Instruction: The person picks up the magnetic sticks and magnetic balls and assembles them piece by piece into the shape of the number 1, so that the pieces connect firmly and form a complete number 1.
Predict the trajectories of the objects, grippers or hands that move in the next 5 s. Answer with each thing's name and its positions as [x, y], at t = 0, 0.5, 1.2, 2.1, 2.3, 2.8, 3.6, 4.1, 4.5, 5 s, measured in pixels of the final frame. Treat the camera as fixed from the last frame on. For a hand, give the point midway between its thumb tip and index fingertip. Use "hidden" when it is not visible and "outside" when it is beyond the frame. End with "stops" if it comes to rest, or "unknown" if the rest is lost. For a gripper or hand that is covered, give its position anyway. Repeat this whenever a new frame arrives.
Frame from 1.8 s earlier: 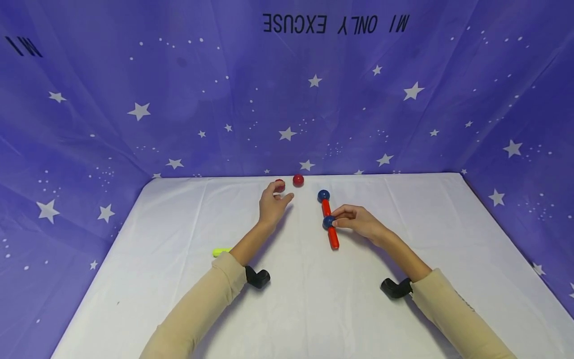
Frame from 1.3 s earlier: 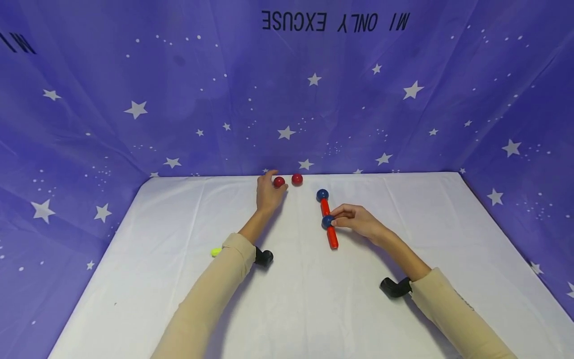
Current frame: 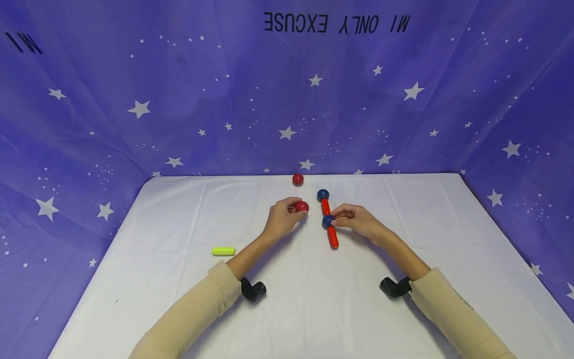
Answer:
red magnetic ball: [302, 207] [315, 227] [329, 250] [333, 254] stops
left hand: [303, 207] [316, 229] [331, 253] [335, 256] stops

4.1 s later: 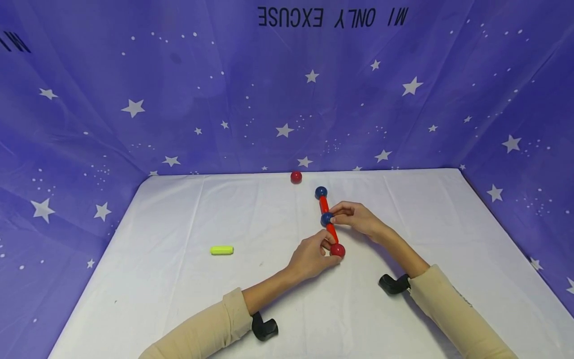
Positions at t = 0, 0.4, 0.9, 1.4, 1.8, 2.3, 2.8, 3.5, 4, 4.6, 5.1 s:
yellow magnetic stick: [222, 250] [222, 250] [222, 250] [222, 250] [222, 250] [222, 250] [222, 250] [222, 250] [228, 249] [247, 249] [265, 252]
left hand: [337, 254] [336, 253] [335, 252] [335, 252] [332, 252] [302, 243] [254, 234] [220, 251] [227, 252] [248, 252] [265, 254]

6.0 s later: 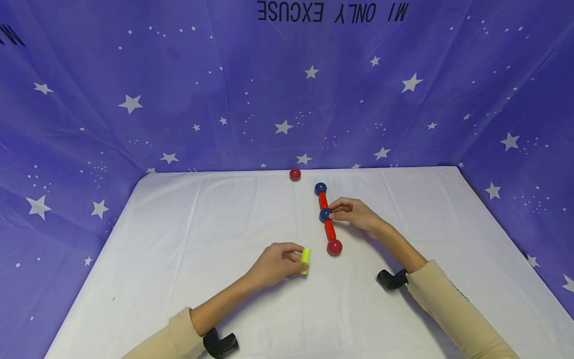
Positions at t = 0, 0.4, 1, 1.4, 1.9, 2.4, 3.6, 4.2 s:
yellow magnetic stick: [305, 260] [319, 263] [336, 270] [338, 268] stops
left hand: [306, 262] [320, 265] [337, 273] stops

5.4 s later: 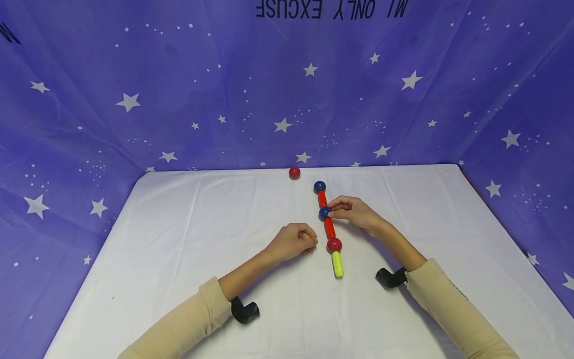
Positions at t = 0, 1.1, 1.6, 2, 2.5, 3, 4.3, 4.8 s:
red magnetic ball: [294, 173] [294, 173] [294, 173] [294, 173] [294, 172] [299, 179] [311, 222] [311, 237]
left hand: [316, 243] [289, 180] [290, 170] [292, 169] [294, 171] [299, 178] [311, 224] [312, 240]

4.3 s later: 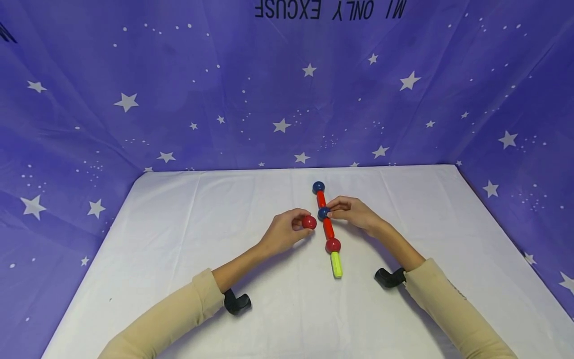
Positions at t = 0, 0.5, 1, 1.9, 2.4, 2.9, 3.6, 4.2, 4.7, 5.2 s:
red magnetic ball: [309, 222] [310, 238] [315, 253] [321, 270] [322, 277] [322, 277] [322, 278] [322, 278] stops
left hand: [310, 224] [311, 240] [317, 256] [322, 275] [324, 281] [324, 282] [324, 283] [325, 283] stops
right hand: [326, 213] [326, 213] [325, 213] [326, 212] [326, 212] [326, 213] [334, 217] [339, 252] [330, 267] [330, 267]

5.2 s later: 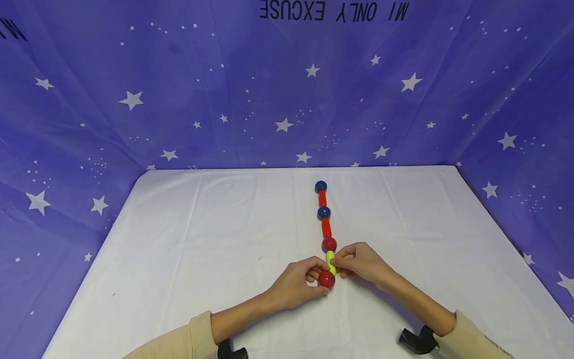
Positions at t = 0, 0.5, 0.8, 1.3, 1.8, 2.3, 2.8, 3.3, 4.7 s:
red magnetic ball: [329, 244] [329, 244] [329, 244] [329, 244] [329, 244] [329, 244] [329, 243] [326, 243] [311, 241]
yellow magnetic stick: [331, 262] [331, 262] [331, 263] [332, 262] [331, 262] [332, 262] [332, 261] [329, 261] [314, 258]
chain of blue balls and red sticks: [324, 213] [323, 213] [324, 213] [323, 213] [324, 212] [325, 212] [325, 212] [322, 212] [306, 211]
left hand: [329, 284] [331, 286] [331, 288] [331, 289] [332, 288] [332, 287] [332, 287] [330, 288] [316, 285]
right hand: [331, 265] [332, 266] [331, 265] [331, 265] [331, 264] [332, 260] [333, 246] [329, 245] [313, 243]

